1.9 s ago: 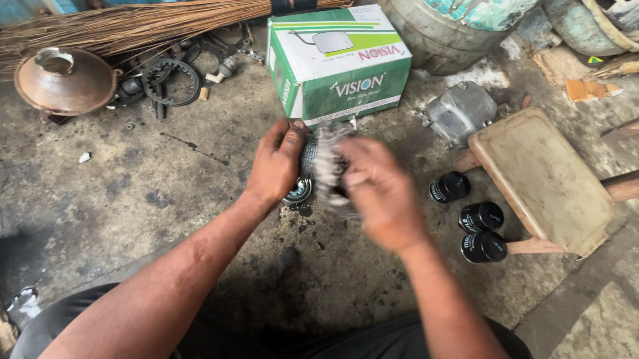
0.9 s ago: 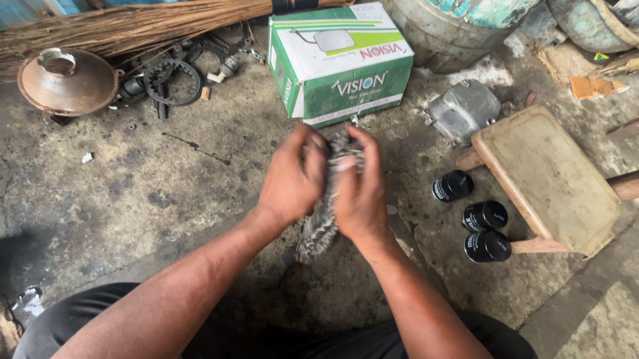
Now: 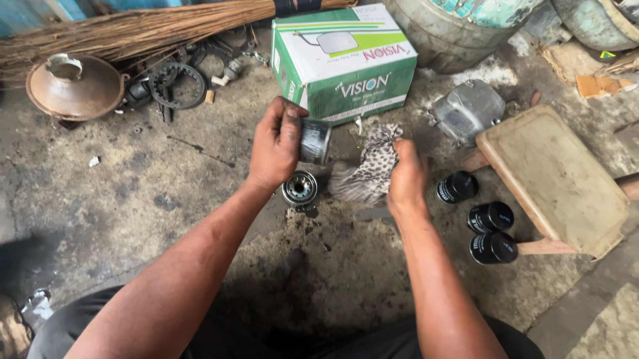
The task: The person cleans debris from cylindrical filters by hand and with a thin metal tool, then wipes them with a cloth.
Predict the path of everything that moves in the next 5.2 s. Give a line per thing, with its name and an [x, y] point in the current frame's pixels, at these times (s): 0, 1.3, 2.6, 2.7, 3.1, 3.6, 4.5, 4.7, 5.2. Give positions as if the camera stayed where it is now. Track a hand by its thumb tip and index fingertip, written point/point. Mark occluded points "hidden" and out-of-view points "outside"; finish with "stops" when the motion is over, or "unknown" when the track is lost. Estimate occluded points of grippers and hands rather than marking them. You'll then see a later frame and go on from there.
black cylindrical oil filter: [312, 141] [371, 153] [435, 145] [416, 149] [354, 167] [387, 158] [324, 144] [315, 156] [233, 102]
leopard-print cloth: [369, 170] [332, 183] [281, 129] [291, 130] [321, 164] [316, 190] [302, 204] [297, 210] [247, 175]
left hand: [296, 115]/[302, 118] [328, 143]/[353, 130] [273, 107]/[262, 43] [280, 113]/[283, 56] [333, 144]/[333, 118] [306, 93]/[318, 128] [307, 118]/[335, 151] [297, 122]/[322, 138] [184, 71]/[240, 89]
right hand: [402, 135]/[386, 145] [407, 132]/[364, 137] [449, 114]/[449, 130] [430, 121]/[431, 132] [345, 154]/[359, 146] [391, 130]/[390, 134] [374, 182]/[384, 167] [368, 221]/[371, 206] [334, 246]/[325, 231]

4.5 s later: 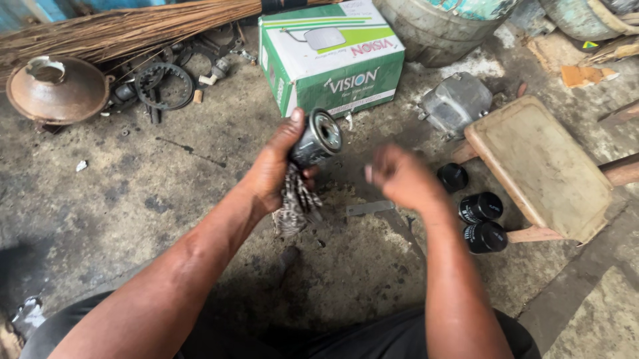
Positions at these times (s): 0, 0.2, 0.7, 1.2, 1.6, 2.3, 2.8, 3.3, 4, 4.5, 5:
black cylindrical oil filter: [316, 139] [307, 151] [222, 98] [284, 141] [314, 149] [304, 148] [310, 147] [305, 146] [304, 152] [297, 156] [303, 148]
leopard-print cloth: [296, 199] [290, 206] [238, 172] [275, 195] [308, 194] [308, 191] [308, 192] [308, 192] [306, 196] [299, 199] [305, 188]
small thin dark grey scraper piece: [289, 257] [289, 257] [289, 257] [357, 182] [343, 142] [317, 131] [337, 123] [327, 127] [325, 129] [297, 130] [320, 131]
left hand: [297, 113]/[327, 145] [288, 117]/[313, 133] [170, 66]/[229, 84] [261, 110]/[279, 108] [316, 129]/[315, 118] [304, 122]/[305, 112] [305, 124]/[306, 113] [294, 118]/[300, 109] [294, 122]/[296, 111] [277, 118]/[295, 122] [289, 121]/[296, 114]
right hand: [367, 176]/[376, 161] [362, 215]/[365, 200] [329, 241]/[319, 226] [350, 192]/[349, 185] [345, 155]/[340, 142] [325, 165]/[320, 135] [346, 144]/[341, 125] [334, 154]/[334, 123] [331, 159]/[328, 128] [312, 165]/[311, 134] [330, 153]/[323, 131]

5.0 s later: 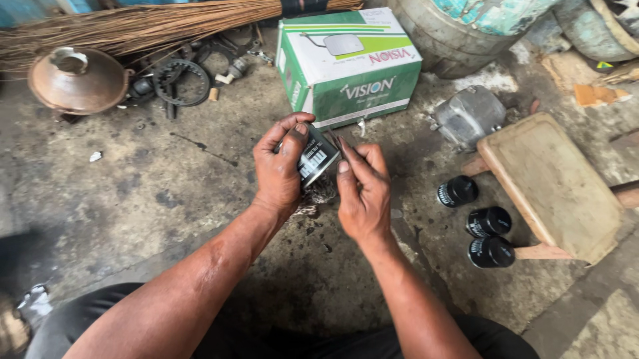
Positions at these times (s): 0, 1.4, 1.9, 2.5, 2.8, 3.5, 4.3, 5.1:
black cylindrical oil filter: [313, 156] [325, 163] [314, 156] [311, 157] [314, 158] [321, 153] [317, 154] [311, 144]
leopard-print cloth: [313, 196] [320, 209] [310, 199] [309, 204] [311, 203] [319, 197] [316, 200] [309, 196]
small thin dark grey scraper piece: [334, 142] [344, 138] [312, 139] [311, 135] [325, 139] [340, 136] [336, 139] [321, 155]
left hand: [301, 129]/[308, 121] [311, 131]/[326, 123] [301, 122]/[311, 115] [301, 123]/[309, 114] [304, 129]/[310, 116] [314, 127]/[319, 115] [298, 113]/[321, 119] [297, 112]/[314, 117]
right hand: [341, 163]/[336, 140] [350, 158]/[348, 131] [323, 174]/[319, 145] [324, 169]/[323, 143] [327, 166]/[323, 140] [346, 153]/[340, 136] [346, 156]/[340, 138] [337, 167]/[332, 153]

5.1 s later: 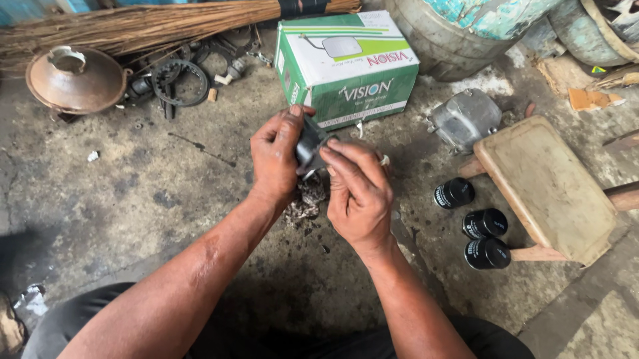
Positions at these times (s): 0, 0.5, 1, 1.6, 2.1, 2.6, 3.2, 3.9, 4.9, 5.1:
black cylindrical oil filter: [310, 146] [313, 155] [313, 151] [314, 153] [310, 155] [322, 149] [316, 154] [312, 158] [314, 159] [319, 161]
leopard-print cloth: [307, 196] [307, 201] [314, 199] [319, 196] [315, 200] [323, 196] [315, 201] stops
small thin dark grey scraper piece: [319, 157] [330, 152] [342, 147] [344, 146] [340, 152] [361, 137] [342, 141] [337, 152] [313, 165] [335, 147]
left hand: [296, 114]/[313, 119] [302, 118]/[316, 121] [289, 121]/[309, 120] [282, 121]/[307, 120] [285, 123]/[308, 118] [287, 110]/[322, 116] [292, 119]/[318, 118] [297, 125]/[314, 119] [303, 122]/[319, 118] [303, 125]/[314, 120]
right hand: [335, 168]/[330, 155] [348, 159]/[342, 145] [345, 158]/[341, 153] [341, 158]/[340, 154] [332, 165]/[334, 151] [354, 160]/[360, 146] [347, 161]/[347, 149] [345, 160]/[342, 154] [347, 160]/[339, 151] [337, 155]/[327, 149]

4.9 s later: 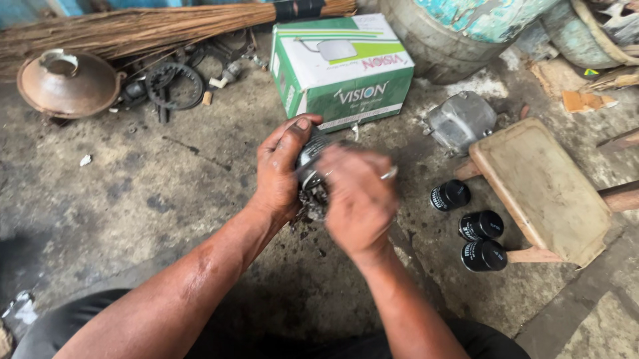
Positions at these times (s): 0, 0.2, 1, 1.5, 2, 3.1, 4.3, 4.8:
black cylindrical oil filter: [313, 160] [318, 161] [319, 155] [290, 129] [323, 154] [333, 160] [347, 167] [346, 158]
leopard-print cloth: [312, 201] [313, 203] [314, 200] [329, 194] [341, 163] [401, 165] [365, 178] [338, 215]
small thin dark grey scraper piece: [312, 165] [334, 147] [365, 193] [397, 255] [397, 255] [397, 255] [397, 255] hidden
left hand: [301, 122]/[318, 119] [302, 125]/[313, 120] [307, 124]/[317, 118] [259, 101]/[282, 103] [330, 143]/[326, 132] [328, 134]/[330, 129] [345, 148]/[344, 145] [346, 148]/[344, 111]
right hand: [345, 160]/[338, 151] [336, 155]/[326, 149] [367, 183]/[362, 180] [354, 198]/[347, 197] [332, 188]/[348, 143] [419, 138]/[417, 139] [372, 183]/[358, 154] [384, 144]/[352, 143]

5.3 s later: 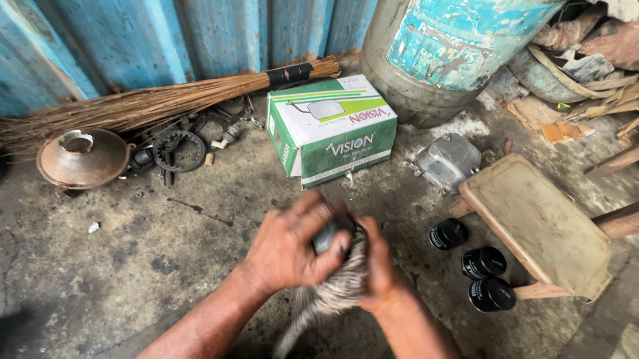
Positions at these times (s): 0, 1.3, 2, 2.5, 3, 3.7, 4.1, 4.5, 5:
black cylindrical oil filter: [332, 233] [333, 234] [330, 233] [311, 207] [324, 216] [331, 230] [336, 224] [329, 232] [356, 247]
leopard-print cloth: [337, 282] [349, 235] [337, 266] [360, 256] [336, 202] [364, 203] [340, 279] [331, 241] [328, 321]
left hand: [337, 228]/[334, 207] [321, 198]/[342, 208] [329, 227]/[336, 214] [270, 181]/[304, 181] [308, 192]/[324, 202] [312, 198]/[321, 202] [341, 230]/[342, 210] [315, 196]/[333, 213] [341, 239]/[359, 225]
right hand: [365, 211]/[329, 222] [342, 249]/[363, 201] [370, 215]/[324, 222] [351, 214]/[335, 206] [311, 257]/[318, 224] [324, 251]/[331, 222] [327, 227]/[322, 210] [319, 254]/[334, 212] [340, 232]/[337, 221]

